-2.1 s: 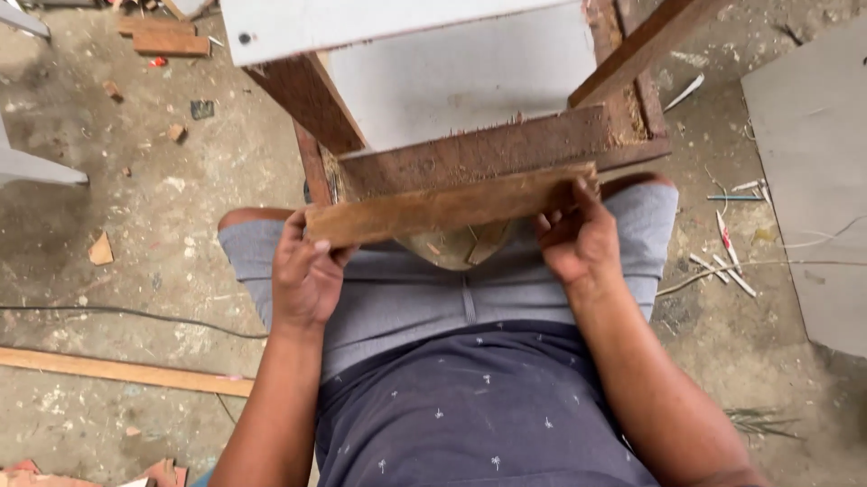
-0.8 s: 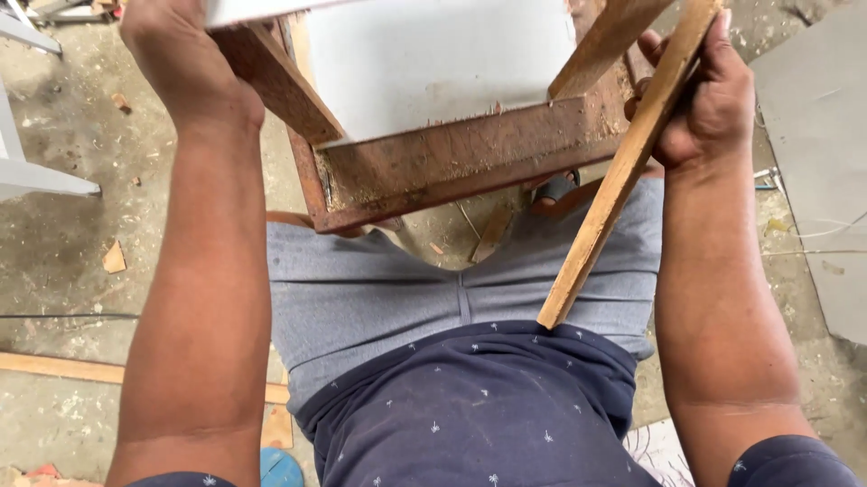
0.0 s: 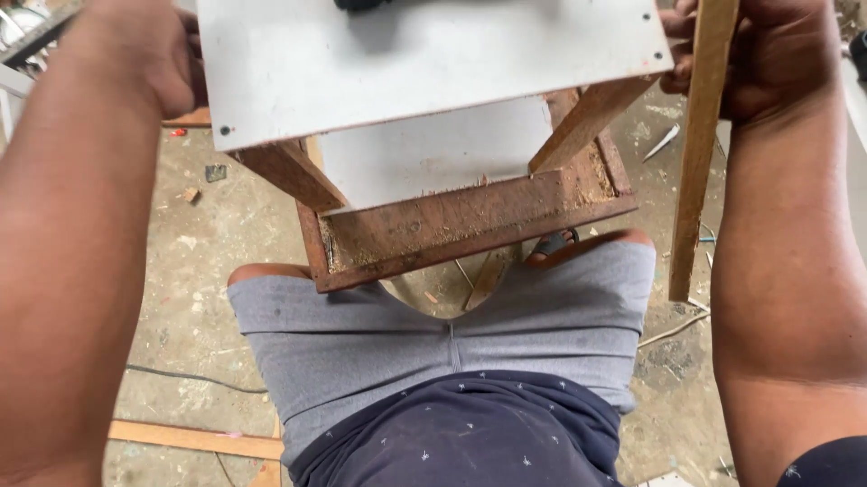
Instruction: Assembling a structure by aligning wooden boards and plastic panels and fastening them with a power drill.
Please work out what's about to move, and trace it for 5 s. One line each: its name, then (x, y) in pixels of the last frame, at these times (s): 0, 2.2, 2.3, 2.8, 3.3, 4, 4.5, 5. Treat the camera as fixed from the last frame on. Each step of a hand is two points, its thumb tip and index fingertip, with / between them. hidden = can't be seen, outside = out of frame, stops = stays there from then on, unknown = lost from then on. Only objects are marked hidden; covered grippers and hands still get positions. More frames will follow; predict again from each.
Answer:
short brown wooden plank: (700, 129) (645, 225) (673, 261) (528, 202) (485, 181) (492, 178) (482, 187) (476, 179)
white panel structure with wooden legs: (433, 68) (462, 57) stops
left hand: outside/(209, 16) outside (58, 59)/(55, 49) (360, 241)/(353, 199) (368, 240)/(368, 230) (379, 244)/(359, 225) (381, 246)/(358, 219) (383, 242)/(359, 211)
right hand: outside/(690, 14) (689, 228)/(640, 185) (756, 244)/(741, 175) (620, 166)/(632, 172) (567, 139)/(563, 146) (560, 140)/(549, 158) (554, 141)/(542, 160) (549, 147)/(528, 166)

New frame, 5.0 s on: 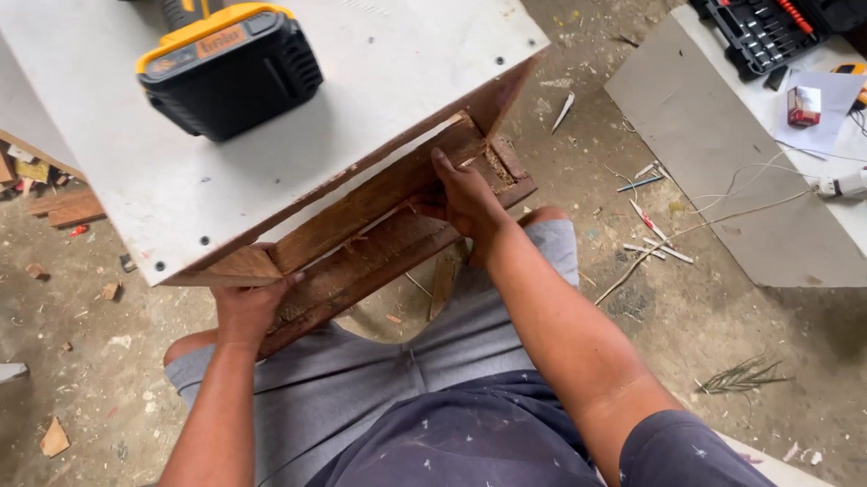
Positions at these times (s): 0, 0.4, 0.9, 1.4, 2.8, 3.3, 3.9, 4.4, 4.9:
short brown wooden plank: (377, 196) (384, 196) (403, 183) (421, 171) (375, 204) (365, 211) (376, 206) (371, 214) (361, 218)
left hand: (303, 284)/(269, 260) (296, 296)/(267, 263) (279, 302)/(221, 262) (303, 297)/(242, 246) (277, 297)/(268, 277) (235, 322)/(278, 290) (268, 318)/(263, 291) (300, 279)/(282, 276) (288, 275)/(260, 266)
right hand: (433, 149)/(424, 170) (436, 152)/(435, 167) (442, 147)/(439, 156) (446, 141)/(438, 180) (399, 159)/(394, 135) (406, 167)/(409, 164) (401, 158)/(402, 125) (396, 208)/(379, 159) (401, 217)/(364, 146)

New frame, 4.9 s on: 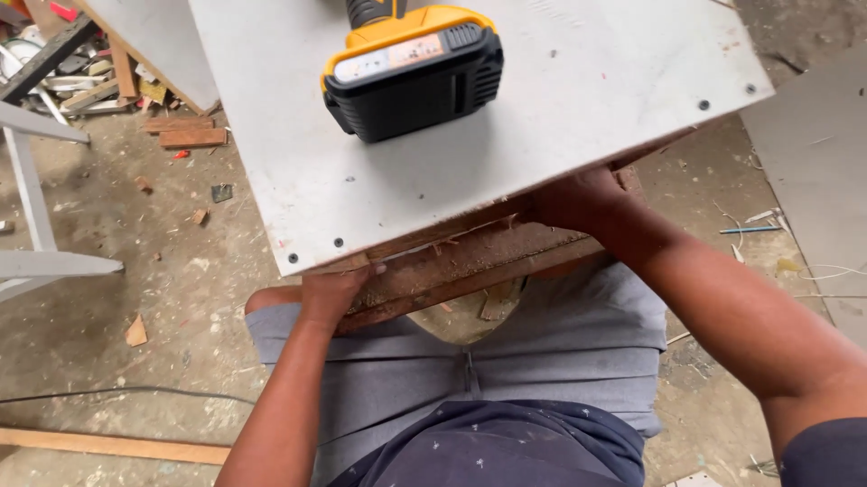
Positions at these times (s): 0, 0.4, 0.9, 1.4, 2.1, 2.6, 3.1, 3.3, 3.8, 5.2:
short brown wooden plank: (467, 225) (448, 239) (447, 233) (442, 239) (455, 232) (451, 231) (500, 220) (497, 223) (505, 253) (504, 242)
left hand: (383, 264)/(356, 246) (368, 267)/(364, 248) (362, 276)/(363, 264) (374, 273)/(364, 251) (370, 273)/(367, 257) (375, 262)/(374, 258) (391, 279)/(359, 238) (389, 272)/(370, 250) (398, 300)/(374, 268) (407, 300)/(357, 263)
right hand: (508, 232)/(492, 152) (465, 231)/(459, 208) (501, 213)/(483, 215) (450, 248)/(449, 232) (468, 254)/(470, 240) (469, 255)/(458, 231) (569, 219)/(563, 159) (556, 203)/(566, 162) (586, 249)/(572, 219) (593, 229)/(625, 196)

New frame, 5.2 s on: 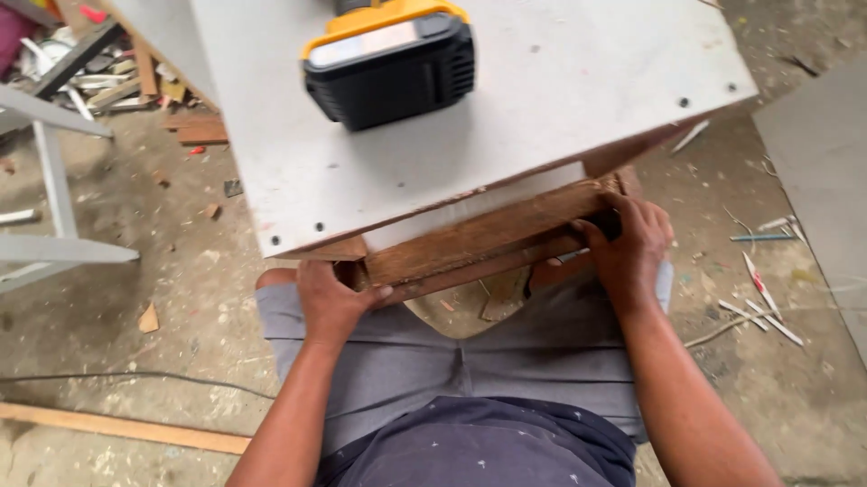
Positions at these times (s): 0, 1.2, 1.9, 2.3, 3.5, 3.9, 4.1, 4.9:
short brown wooden plank: (488, 234) (480, 231) (481, 232) (480, 231) (465, 239) stops
left hand: (389, 289)/(341, 252) (354, 246)/(340, 216) (367, 272)/(331, 209) (378, 254)/(365, 246) (354, 266)/(348, 220) (352, 266)/(345, 227) (355, 261)/(348, 232) (318, 248)/(316, 203)
right hand: (576, 223)/(606, 190) (414, 278)/(411, 237) (417, 279)/(412, 235) (412, 278)/(410, 233) (413, 276)/(397, 235) (415, 274)/(403, 236) (412, 273)/(402, 234) (423, 274)/(409, 236)

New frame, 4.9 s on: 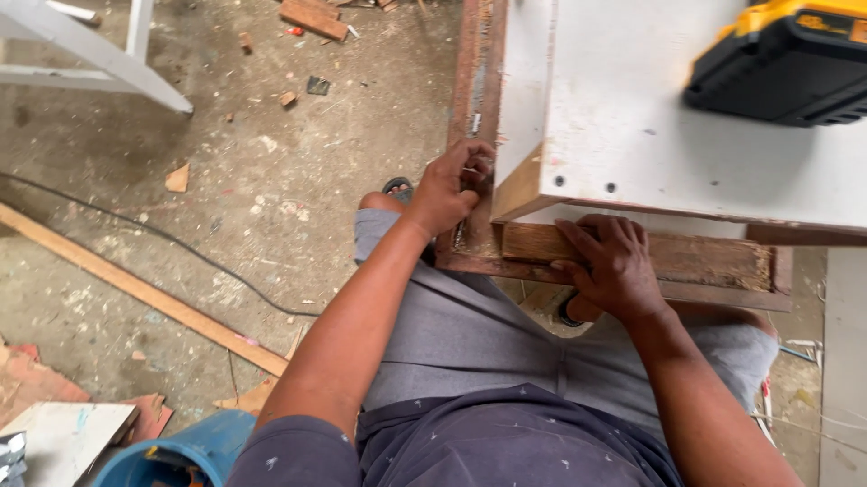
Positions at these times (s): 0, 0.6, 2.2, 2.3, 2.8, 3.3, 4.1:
short brown wooden plank: (630, 253) (633, 254) (630, 247) (640, 249) (663, 254) (647, 252) (634, 254)
left hand: (466, 195)/(493, 151) (505, 233)/(515, 185) unknown
right hand: (557, 265)/(560, 223) (551, 263)/(559, 223) (578, 260)/(582, 229) (591, 255)/(595, 230) (570, 266)/(585, 239) (552, 262)/(565, 221) (548, 262)/(557, 219)

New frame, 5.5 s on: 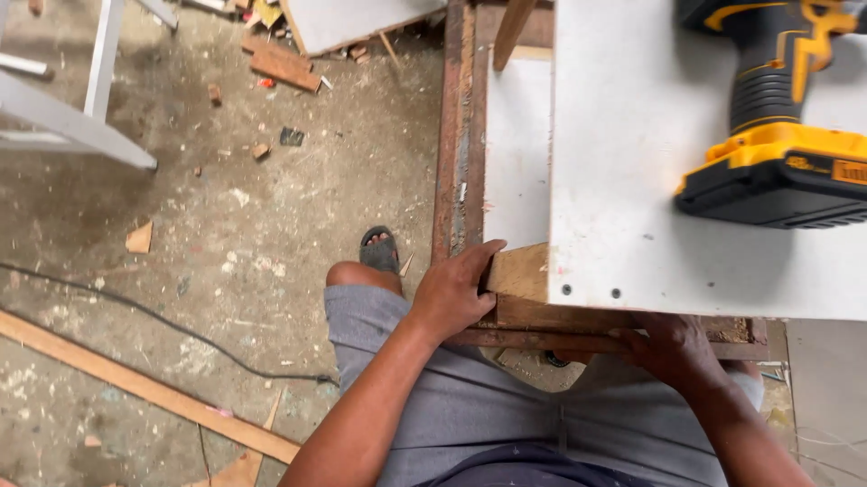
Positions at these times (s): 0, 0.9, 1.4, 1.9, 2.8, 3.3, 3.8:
short brown wooden plank: (610, 319) (677, 442) outside outside outside outside outside
white panel structure with wooden legs: (704, 156) (704, 156) (729, 141) (698, 145) (737, 92) (751, 110) (770, 115)
left hand: (484, 292)/(502, 240) (603, 4)/outside outside outside outside/(552, 67) outside outside
right hand: (620, 331)/(628, 321) outside/(699, 443) (805, 431)/(791, 388) outside outside outside outside

